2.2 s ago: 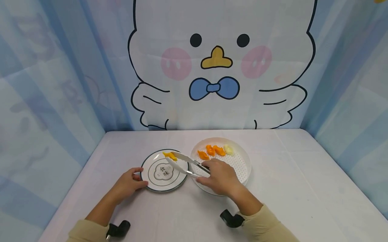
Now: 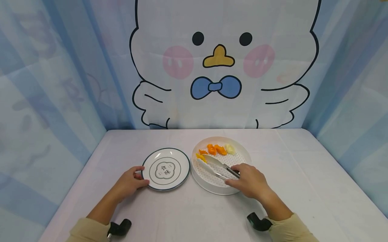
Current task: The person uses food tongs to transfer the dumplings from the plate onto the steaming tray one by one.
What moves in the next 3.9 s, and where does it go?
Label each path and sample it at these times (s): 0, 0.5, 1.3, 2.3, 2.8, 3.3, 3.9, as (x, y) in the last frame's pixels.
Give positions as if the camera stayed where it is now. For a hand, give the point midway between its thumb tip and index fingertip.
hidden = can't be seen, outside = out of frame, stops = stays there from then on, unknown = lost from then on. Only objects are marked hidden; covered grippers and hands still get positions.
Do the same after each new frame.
metal food tongs: (219, 170) (218, 164) (207, 166) (186, 178) (184, 182) (182, 185) hidden
right hand: (229, 175) (229, 170) (215, 174) (196, 186) (194, 191) (193, 193) unknown

